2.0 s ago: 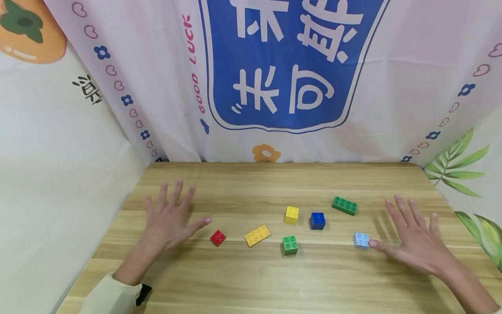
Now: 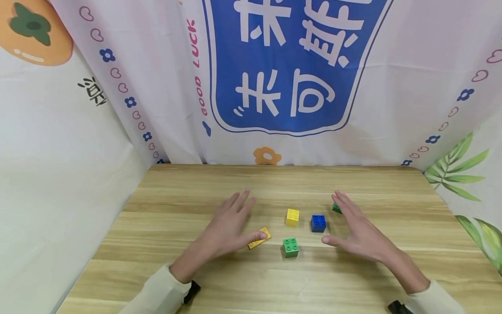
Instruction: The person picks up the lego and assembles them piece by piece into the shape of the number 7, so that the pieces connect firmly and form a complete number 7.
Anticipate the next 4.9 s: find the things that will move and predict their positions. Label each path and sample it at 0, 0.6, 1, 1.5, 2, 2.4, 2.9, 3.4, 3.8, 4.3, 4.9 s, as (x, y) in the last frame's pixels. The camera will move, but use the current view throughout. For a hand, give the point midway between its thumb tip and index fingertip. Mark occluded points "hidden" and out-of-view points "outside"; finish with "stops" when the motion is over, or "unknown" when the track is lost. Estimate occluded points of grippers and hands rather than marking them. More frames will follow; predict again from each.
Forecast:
dark blue square lego brick: (318, 223) (318, 223) (318, 223) (318, 223) (318, 223) (318, 223) (319, 223) (318, 223) (318, 223) (313, 222) (304, 223)
left hand: (253, 215) (269, 225) (277, 229) (283, 233) (284, 241) (283, 245) (282, 246) (282, 247) (280, 246) (278, 244) (276, 244)
right hand: (320, 215) (310, 216) (304, 215) (302, 215) (304, 217) (307, 218) (309, 219) (311, 220) (310, 220) (306, 219) (297, 220)

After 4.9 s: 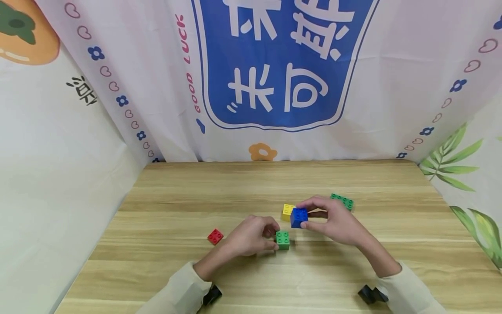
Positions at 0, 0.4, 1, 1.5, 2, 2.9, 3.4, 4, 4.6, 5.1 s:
dark blue square lego brick: (299, 218) (289, 224) (285, 232) (284, 234) (284, 233) (282, 227) stops
left hand: (272, 240) (271, 241) (272, 241) (271, 240) (272, 240) (271, 232) (272, 229) stops
right hand: (292, 216) (282, 222) (276, 231) (275, 232) (276, 233) (274, 227) (274, 227) (283, 218) (282, 207) (281, 211)

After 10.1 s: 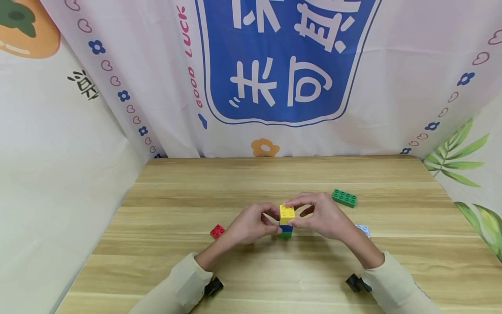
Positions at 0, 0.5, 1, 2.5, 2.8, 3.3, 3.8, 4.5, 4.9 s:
flat yellow-orange lego plate: hidden hidden (254, 233) (256, 228) (255, 228) (250, 212) (251, 202) (259, 199) (268, 202)
left hand: (275, 224) (274, 223) (261, 218) (247, 232) (246, 232) (242, 217) (241, 206) (249, 203) (258, 205)

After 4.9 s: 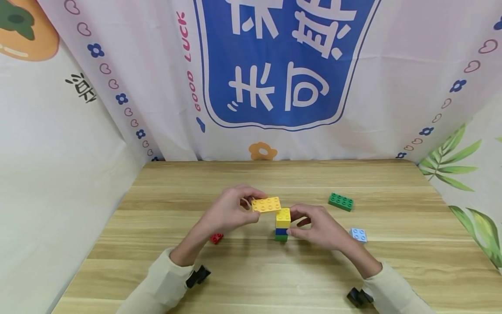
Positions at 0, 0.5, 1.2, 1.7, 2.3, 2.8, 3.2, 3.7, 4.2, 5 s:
flat yellow-orange lego plate: (266, 205) (274, 208) (278, 209) stops
left hand: (256, 208) (263, 209) (266, 211) stops
right hand: (277, 224) (277, 223) (277, 221) (277, 222) (280, 214) stops

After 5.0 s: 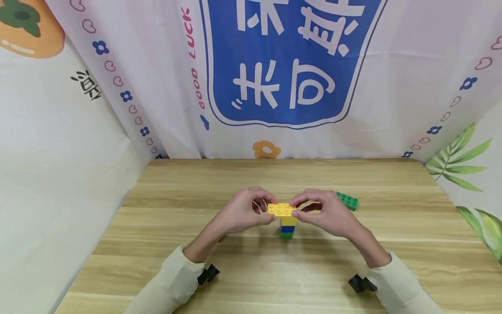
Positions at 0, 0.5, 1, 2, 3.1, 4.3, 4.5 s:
small red lego piece: (222, 237) (222, 237) (222, 237) (222, 237) (220, 233) (238, 217) (244, 213)
left hand: (269, 212) (268, 210) (249, 210) (218, 220) (215, 233) (232, 219) (238, 214)

